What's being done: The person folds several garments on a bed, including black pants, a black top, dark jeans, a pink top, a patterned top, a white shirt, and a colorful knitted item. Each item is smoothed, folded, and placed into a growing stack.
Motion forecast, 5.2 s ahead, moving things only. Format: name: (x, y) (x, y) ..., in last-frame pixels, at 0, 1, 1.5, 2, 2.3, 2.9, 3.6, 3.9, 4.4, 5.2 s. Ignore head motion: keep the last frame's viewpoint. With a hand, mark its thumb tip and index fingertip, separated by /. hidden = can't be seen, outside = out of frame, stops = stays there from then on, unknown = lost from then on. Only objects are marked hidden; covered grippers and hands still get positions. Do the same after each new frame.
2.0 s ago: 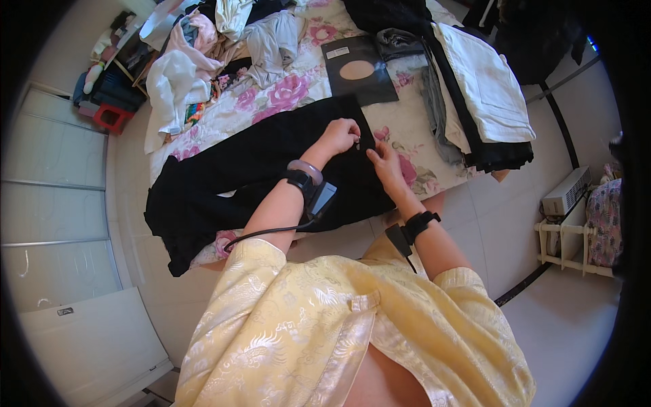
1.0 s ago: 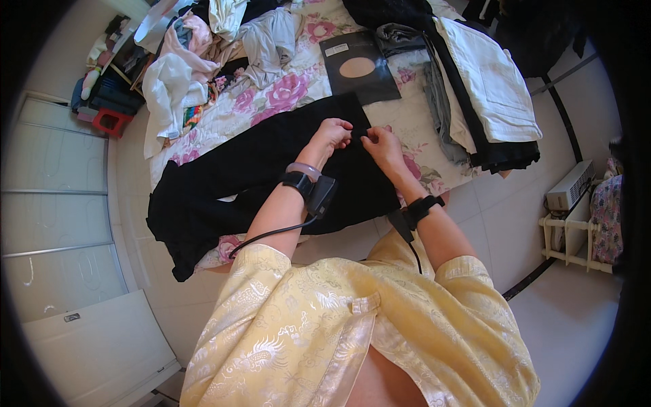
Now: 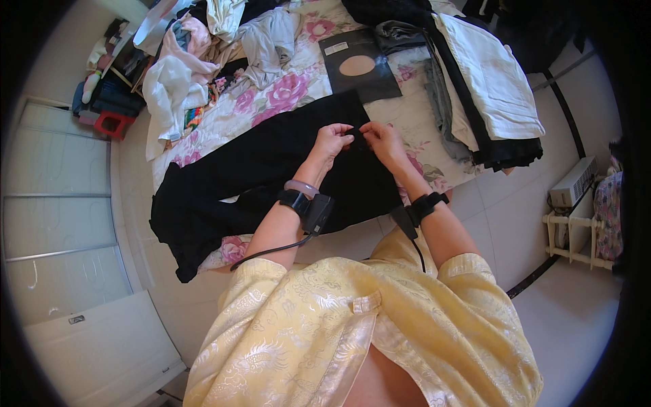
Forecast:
black pants: (283, 161) (279, 161) (278, 162) (280, 162) (279, 163) (276, 164) (278, 165) (278, 170) (304, 176) (307, 178)
left hand: (354, 136)/(354, 128) (349, 138)/(346, 135) (354, 140)/(349, 133) (357, 145)/(354, 136) (349, 140)/(341, 133) (351, 143)/(344, 137) (351, 146)/(347, 138) (304, 213)/(292, 197) (249, 239)/(241, 220) (231, 249)/(232, 234)
right hand: (363, 133)/(362, 131) (358, 133)/(356, 128) (360, 132)/(357, 132) (358, 137)/(357, 134) (359, 138)/(358, 133) (356, 142)/(361, 133) (361, 142)/(363, 132) (373, 183)/(389, 156) (424, 141)/(421, 117) (275, 245)/(261, 228)

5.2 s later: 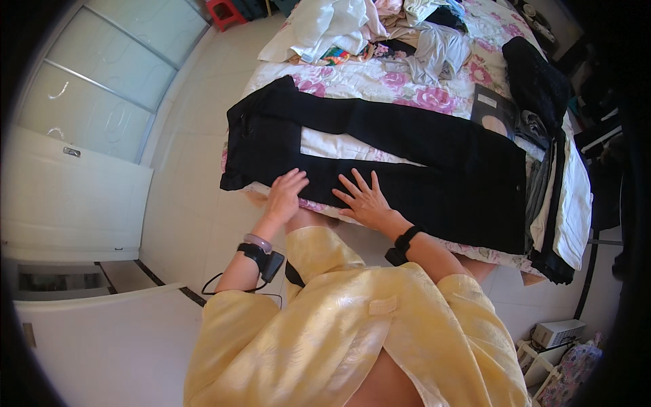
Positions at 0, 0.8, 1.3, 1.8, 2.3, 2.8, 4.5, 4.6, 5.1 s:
black pants: (407, 178) (405, 181) (395, 189) (364, 183) (373, 184) (430, 204) (531, 214) (556, 249) (591, 243)
left hand: (295, 188)/(306, 176) (257, 104)/(258, 92) (204, 130)/(204, 123) (218, 166)/(219, 165) (252, 158)/(251, 159) (407, 208)/(407, 189) (422, 187)/(443, 175) (481, 234)/(497, 176) (584, 194)/(587, 201)
right hand: (339, 212)/(336, 189) (503, 155)/(500, 140) (525, 221)/(525, 213) (482, 237)/(486, 218) (468, 230)/(476, 208) (470, 227)/(476, 211) (550, 211)/(559, 188) (595, 237)/(596, 215) (593, 290)/(604, 260)

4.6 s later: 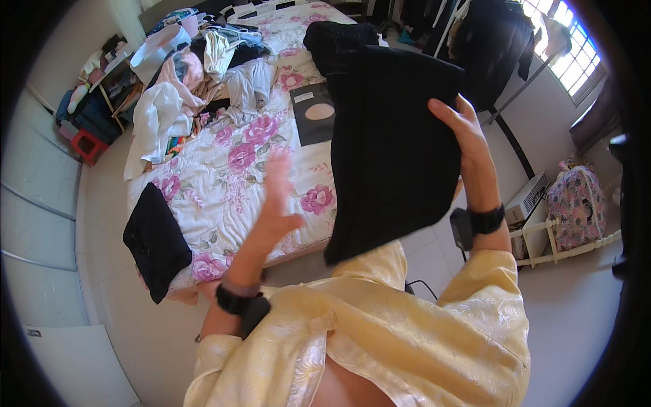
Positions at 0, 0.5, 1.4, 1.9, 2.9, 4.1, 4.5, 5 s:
black pants: (395, 153) (441, 118) (430, 117) (434, 110) stops
pink garment: (183, 77) (183, 77) (183, 77) (183, 77) (184, 87) (204, 114) stops
left hand: (318, 201)/(296, 152) (407, 92)/(418, 94) (406, 160)/(404, 148) (240, 144)/(232, 133) (198, 109)/(199, 90) (203, 93)/(214, 90) (171, 61)/(174, 56) (151, 89)/(147, 70)
right hand: (427, 109)/(422, 93) (485, 143)/(479, 114) (406, 99)/(415, 85) (314, 170)/(317, 151) (322, 175)/(320, 157) (320, 170)/(318, 152) (291, 159)/(284, 142) (280, 156)/(281, 144)

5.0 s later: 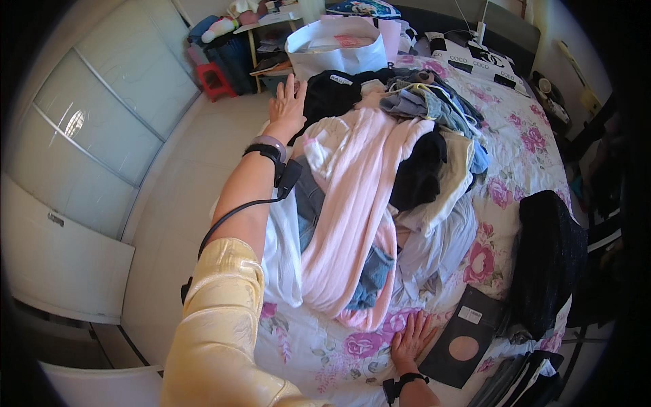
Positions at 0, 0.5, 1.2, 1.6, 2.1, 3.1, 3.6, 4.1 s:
black top with white label: (331, 94) (327, 99) (356, 363) (355, 392) (364, 382) (365, 393) (374, 383) (331, 378)
left hand: (300, 115)/(305, 82) (321, 120)/(313, 117) outside outside (323, 353)/(317, 330) (296, 401)/(296, 397) (360, 397)/(355, 378) (258, 376)/(257, 370)
right hand: (400, 333)/(412, 316) (400, 338)/(412, 322) (419, 341)/(413, 323) (398, 388)/(398, 385) (405, 377)/(420, 363) outside (391, 405)/(394, 399) (390, 406)/(395, 397)

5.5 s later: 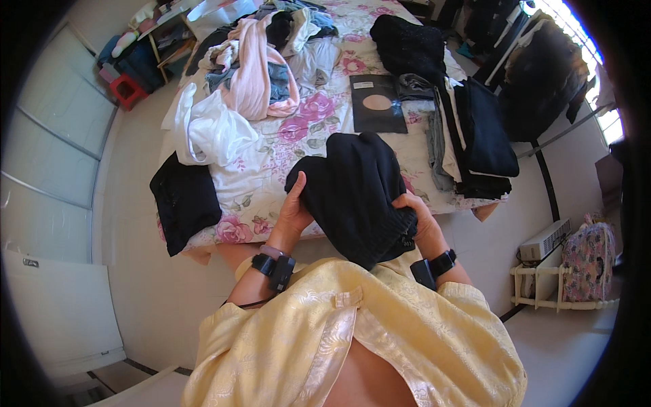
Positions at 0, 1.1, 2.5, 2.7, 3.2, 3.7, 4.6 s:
black top with white label: (354, 195) (373, 180) (398, 169) stops
dark blue jeans: (209, 49) (209, 49) (210, 46) (210, 48) (185, 41) (245, 128) (319, 183)
left hand: (303, 171)/(322, 169) (264, 209)/(265, 203) (196, 72)/(193, 64) (203, 79)/(202, 78) (166, 36)/(171, 37) (166, 75)/(181, 69) (311, 249)/(322, 224)
right hand: (396, 200)/(379, 189) (378, 188)/(384, 165) (308, 132)/(320, 120) (310, 137)/(324, 125) (309, 130)/(318, 118) (336, 134)/(292, 159) (363, 192)/(360, 186)

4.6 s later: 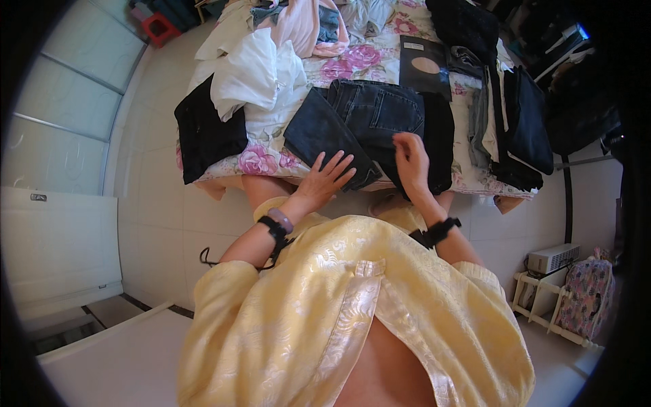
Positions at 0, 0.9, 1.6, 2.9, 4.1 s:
dark blue jeans: (356, 127) (293, 102) (299, 136) (302, 136) (341, 141)
left hand: (334, 195)/(351, 171) (163, 96)/(166, 92) (157, 164)/(167, 156) (166, 173)/(164, 168) (161, 185)/(161, 180)
right hand: (400, 146)/(398, 139) (394, 97)/(392, 89) (449, 133)/(435, 128) (414, 101)/(418, 100) (450, 219)/(449, 208)

